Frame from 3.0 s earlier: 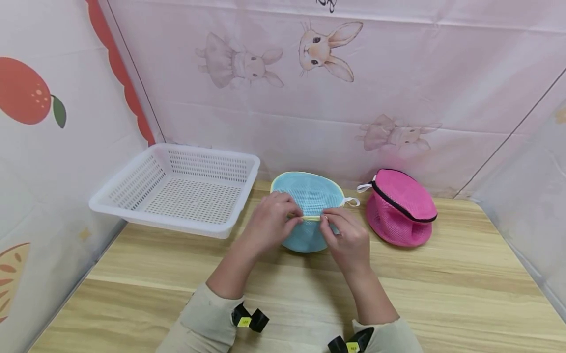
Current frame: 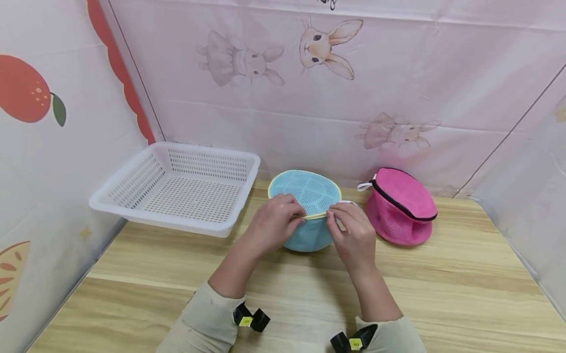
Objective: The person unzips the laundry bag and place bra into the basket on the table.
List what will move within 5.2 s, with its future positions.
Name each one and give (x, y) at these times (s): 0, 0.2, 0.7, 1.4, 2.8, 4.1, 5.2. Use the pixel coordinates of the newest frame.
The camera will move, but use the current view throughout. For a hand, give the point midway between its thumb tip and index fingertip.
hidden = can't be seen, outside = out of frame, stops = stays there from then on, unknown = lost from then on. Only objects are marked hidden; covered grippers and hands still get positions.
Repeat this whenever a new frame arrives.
blue mesh laundry bag: (307, 206) (307, 206) (307, 205) (307, 206) (306, 206) (308, 208) (312, 223)
right hand: (324, 211) (325, 211) (325, 211) (322, 212) (321, 211) (322, 212) (332, 200)

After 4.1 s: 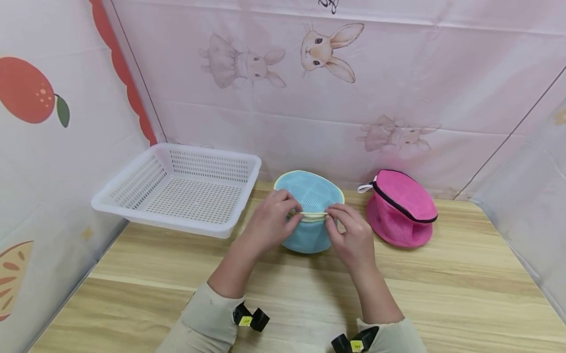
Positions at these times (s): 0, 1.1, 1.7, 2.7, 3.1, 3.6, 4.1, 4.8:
blue mesh laundry bag: (309, 210) (313, 224) (315, 229) (318, 230) (313, 231) stops
black bra: hidden (311, 198) (311, 198) (311, 198) (319, 202) (319, 202) (314, 203) (321, 203)
left hand: (297, 215) (309, 214) (307, 223) (312, 219) (313, 203) (314, 207) (317, 216) (320, 208)
right hand: (322, 214) (333, 201) (351, 198) (352, 203) stops

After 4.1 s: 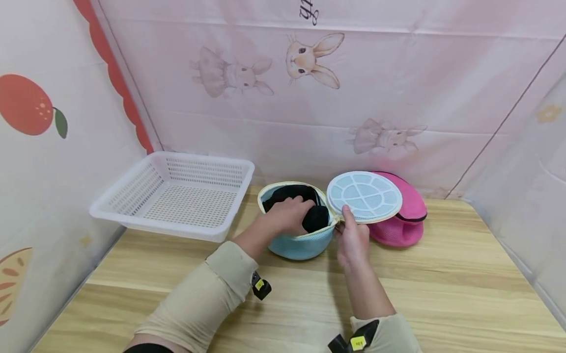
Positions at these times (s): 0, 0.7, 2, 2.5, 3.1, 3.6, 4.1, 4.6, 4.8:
black bra: (305, 205) (312, 205) (306, 198) (303, 186) (302, 166) (291, 143) (230, 130) (210, 172) (212, 187)
left hand: (308, 218) (310, 210) (298, 195) (295, 180) (290, 161) (277, 138) (217, 126) (202, 166) (209, 182)

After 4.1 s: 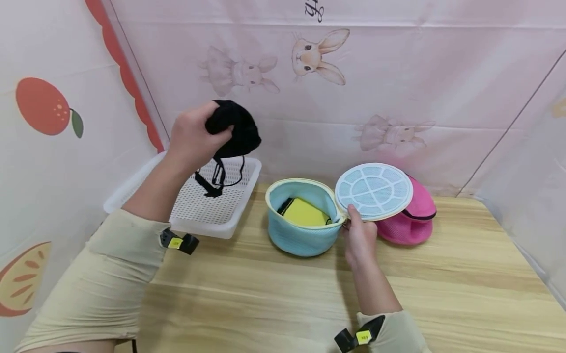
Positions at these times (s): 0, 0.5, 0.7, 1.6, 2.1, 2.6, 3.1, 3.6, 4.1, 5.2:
black bra: (235, 129) (217, 170) (219, 185) (221, 203) (223, 204) (209, 204) stops
yellow bra with black straps: (303, 213) (303, 213) (303, 213) (303, 213) (303, 213) (303, 213) (303, 213) (303, 213) (314, 215) (317, 218)
left hand: (223, 125) (209, 165) (216, 179) (219, 193) (221, 196) (247, 183) (280, 186) (305, 199) (309, 216) (307, 223)

